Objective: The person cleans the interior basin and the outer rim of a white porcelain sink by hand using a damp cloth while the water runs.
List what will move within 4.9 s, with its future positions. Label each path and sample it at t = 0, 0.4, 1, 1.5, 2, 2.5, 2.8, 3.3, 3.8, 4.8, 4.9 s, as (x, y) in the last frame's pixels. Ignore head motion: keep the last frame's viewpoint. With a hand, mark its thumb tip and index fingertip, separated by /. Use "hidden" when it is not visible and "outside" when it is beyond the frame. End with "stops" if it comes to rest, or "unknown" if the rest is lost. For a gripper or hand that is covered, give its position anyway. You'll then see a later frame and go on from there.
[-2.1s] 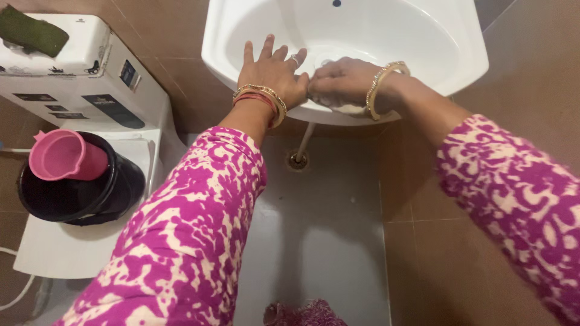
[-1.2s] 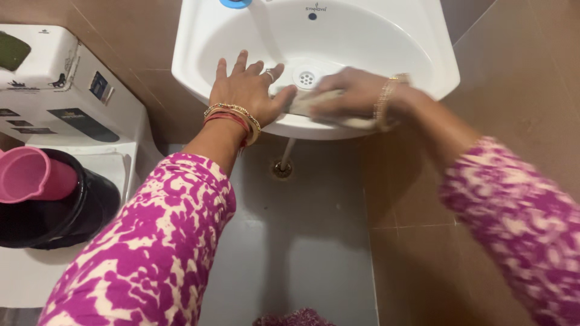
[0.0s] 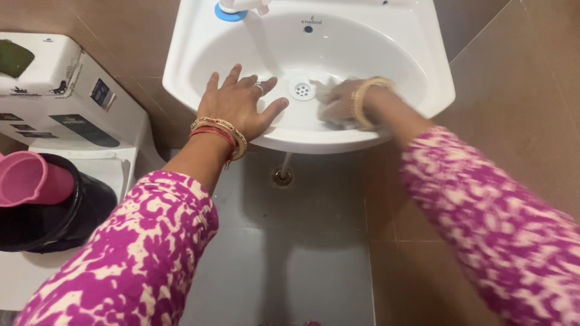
beige cleaning cloth: (335, 104) (300, 119) (288, 126) (294, 93) (319, 117) (251, 65) (295, 126) (336, 55) (287, 129) (294, 128) (296, 120)
left hand: (284, 101)/(272, 78) (287, 103)/(272, 79) (284, 103)/(270, 80) (285, 105)/(271, 81) (285, 105)/(271, 80) (286, 99)/(279, 53) (290, 103)/(279, 63) stops
right hand: (330, 124)/(334, 120) (281, 126)/(278, 122) (260, 122)/(255, 112) (278, 115)/(286, 94) (319, 123)/(314, 107) (238, 111)/(226, 85) (275, 126)/(262, 112) (328, 66)/(333, 43) (260, 118)/(254, 102) (282, 128)/(268, 109) (292, 130)/(279, 117)

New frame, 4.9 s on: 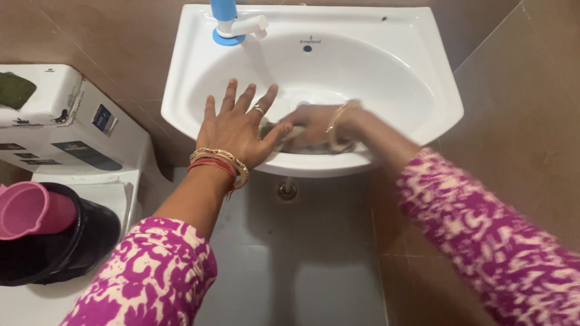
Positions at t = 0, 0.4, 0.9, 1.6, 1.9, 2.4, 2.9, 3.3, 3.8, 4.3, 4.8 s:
beige cleaning cloth: (295, 138) (291, 120) (316, 114) (313, 107) (290, 128) (313, 107) (287, 126) (307, 119) (289, 104) (296, 124) (338, 97)
right hand: (292, 148)/(277, 135) (290, 130)/(277, 116) (318, 136)/(326, 123) (311, 124)/(320, 117) (281, 135)/(276, 118) (309, 125)/(317, 110) (280, 133)/(269, 109) (301, 127)/(311, 118) (292, 123)/(290, 96) (294, 143)/(300, 133) (360, 122)/(346, 97)

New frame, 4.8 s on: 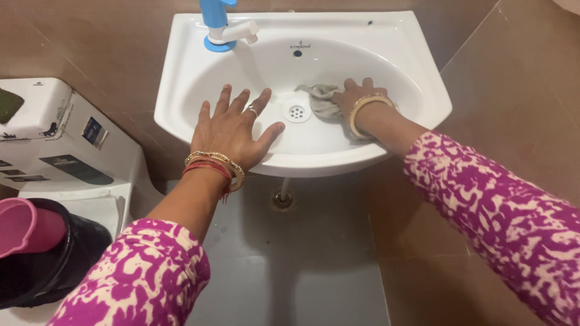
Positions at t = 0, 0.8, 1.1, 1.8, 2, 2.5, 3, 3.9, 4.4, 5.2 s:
beige cleaning cloth: (331, 104) (346, 94) (299, 131) (352, 103) (328, 119) (349, 117) (299, 124) (314, 109) (349, 125) (302, 136)
right hand: (353, 128)/(338, 104) (331, 95)/(335, 92) (283, 132)/(273, 122) (346, 114)/(344, 93) (320, 141)/(321, 120) (336, 112)/(328, 113) (284, 133)/(283, 110) (298, 127)/(301, 102) (358, 138)/(344, 121) (294, 136)/(295, 129)

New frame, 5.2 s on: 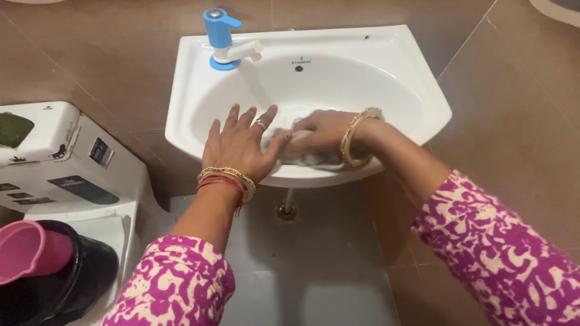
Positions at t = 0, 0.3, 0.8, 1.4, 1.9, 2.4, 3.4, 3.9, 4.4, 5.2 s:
beige cleaning cloth: (304, 149) (330, 112) (308, 155) (341, 149) (303, 138) (316, 144) (279, 135) (281, 152) (285, 168) (226, 43)
left hand: (287, 134)/(272, 105) (286, 133)/(272, 104) (286, 130)/(272, 104) (291, 134)/(274, 106) (302, 137)/(280, 112) (331, 143)/(306, 131) (287, 128)/(269, 103) (291, 96)/(276, 46) (277, 104)/(262, 59) (229, 29)/(197, 25)
right hand: (296, 149)/(297, 143) (323, 100)/(322, 102) (283, 152)/(280, 151) (312, 136)/(316, 127) (325, 129)/(333, 142) (335, 128)/(339, 146) (303, 134)/(310, 146) (299, 151)/(303, 122) (244, 167)/(241, 141) (230, 45)/(218, 31)

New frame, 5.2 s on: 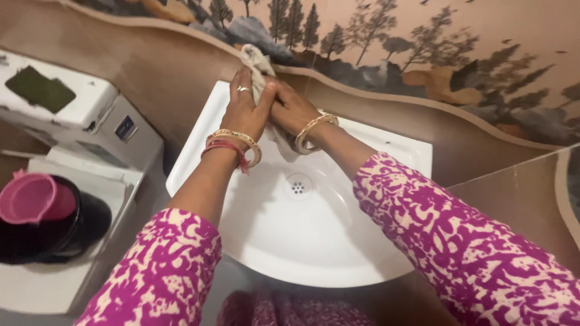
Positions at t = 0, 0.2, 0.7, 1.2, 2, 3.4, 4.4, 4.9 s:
beige cleaning cloth: (265, 95) (267, 97) (238, 76) (279, 145) (204, 111) (241, 157) (235, 165) (237, 162)
left hand: (271, 86)/(246, 67) (276, 90)/(245, 66) (256, 143)/(222, 103) (245, 171)/(229, 128) (206, 105)/(179, 76) (228, 140)/(222, 108) (212, 161)/(218, 128) (240, 158)/(218, 115)
right hand: (267, 97)/(262, 79) (271, 101)/(267, 92) (243, 86)/(239, 66) (262, 137)/(263, 121) (241, 110)/(227, 66) (255, 132)/(226, 90) (266, 142)/(229, 96) (259, 148)/(231, 94)

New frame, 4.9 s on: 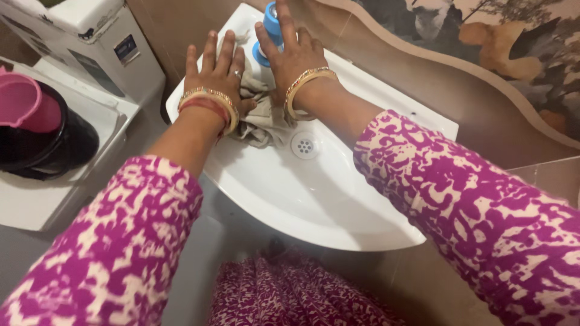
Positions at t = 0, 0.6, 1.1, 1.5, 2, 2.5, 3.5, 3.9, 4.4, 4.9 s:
beige cleaning cloth: (251, 107) (248, 112) (251, 109) (245, 112) (250, 113) (249, 117) (251, 118) (238, 120) (239, 114) (241, 119)
left hand: (255, 103)/(240, 47) (236, 117)/(224, 60) (243, 96)/(239, 44) (233, 115)/(222, 63) (241, 97)/(235, 45) (246, 116)/(228, 53) (251, 105)/(237, 48) (228, 144)/(201, 69) (231, 130)/(214, 52) (219, 100)/(222, 29)
right hand: (279, 96)/(260, 22) (277, 97)/(255, 23) (279, 99)/(254, 27) (277, 99)/(255, 30) (277, 103)/(256, 29) (280, 102)/(252, 33) (254, 90)/(244, 33) (217, 95)/(213, 51) (222, 101)/(211, 53) (222, 101)/(226, 54)

